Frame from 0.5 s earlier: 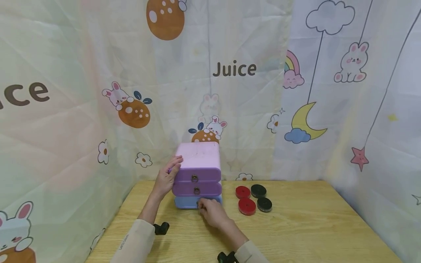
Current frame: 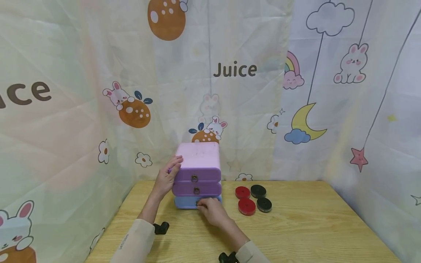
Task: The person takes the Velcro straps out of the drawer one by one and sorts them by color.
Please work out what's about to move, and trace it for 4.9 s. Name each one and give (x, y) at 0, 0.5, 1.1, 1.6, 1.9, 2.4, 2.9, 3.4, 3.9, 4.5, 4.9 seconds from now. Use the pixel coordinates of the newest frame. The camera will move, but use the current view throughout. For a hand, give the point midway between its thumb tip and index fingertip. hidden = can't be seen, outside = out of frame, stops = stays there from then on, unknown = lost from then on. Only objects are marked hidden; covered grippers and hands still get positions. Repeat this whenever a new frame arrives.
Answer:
light blue plastic drawer: (195, 202) (195, 203) (195, 209) (195, 209) (194, 210) (193, 215) (194, 221) (194, 226) stops
blue Velcro strap roll: hidden hidden hidden hidden hidden (202, 203) (201, 208) (201, 213) stops
right hand: (198, 209) (198, 212) (199, 221) (198, 215) (198, 216) (197, 228) (197, 243) (199, 255) (198, 213) (200, 221) (201, 221)

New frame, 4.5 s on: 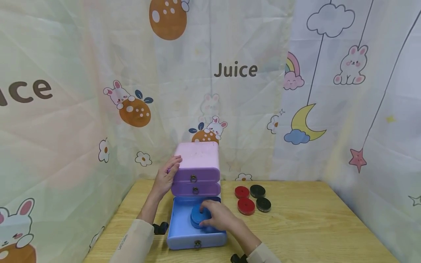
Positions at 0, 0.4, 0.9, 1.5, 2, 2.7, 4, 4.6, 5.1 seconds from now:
blue Velcro strap roll: (201, 213) (201, 213) (206, 210) (240, 195) (266, 184) (276, 190) stops
right hand: (200, 221) (201, 221) (207, 216) (241, 199) (266, 186) (277, 193) (275, 192) (274, 181) (256, 170)

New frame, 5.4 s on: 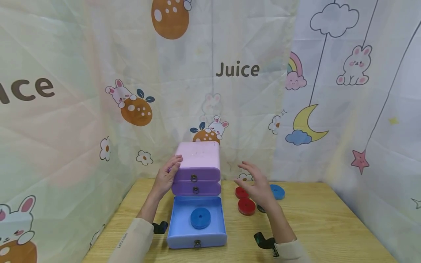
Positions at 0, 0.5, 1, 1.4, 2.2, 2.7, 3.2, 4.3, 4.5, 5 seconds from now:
blue Velcro strap roll: (201, 218) (201, 218) (201, 218) (201, 218) (201, 218) (201, 218) (203, 213) (232, 191) (238, 188) (254, 186)
right hand: (238, 174) (210, 194) (202, 206) (200, 213) (201, 225) (202, 225) (203, 218) (232, 196) (239, 192) (255, 191)

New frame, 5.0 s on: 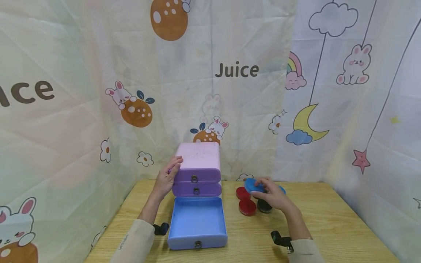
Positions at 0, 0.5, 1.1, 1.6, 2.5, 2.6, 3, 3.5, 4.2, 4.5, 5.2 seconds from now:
blue Velcro strap roll: (255, 186) (270, 189) (282, 201) (284, 206) stops
right hand: (255, 191) (270, 195) (284, 206) (284, 210) (269, 190) (264, 187) (247, 184) (223, 194) (195, 227) (194, 238) outside

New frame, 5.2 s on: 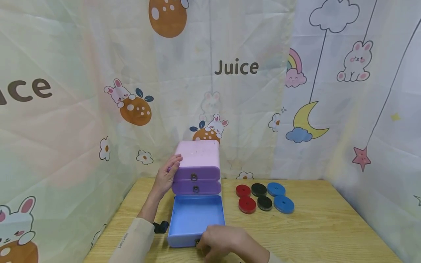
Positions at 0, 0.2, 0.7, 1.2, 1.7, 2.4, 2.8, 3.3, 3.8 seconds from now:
light blue plastic drawer: (197, 223) (196, 222) (197, 223) (196, 220) (196, 217) (197, 213) (195, 208) (195, 204) (196, 201)
right hand: outside (203, 262) (204, 259) (197, 250) (197, 240) (197, 230) (197, 219) (197, 210) (198, 205)

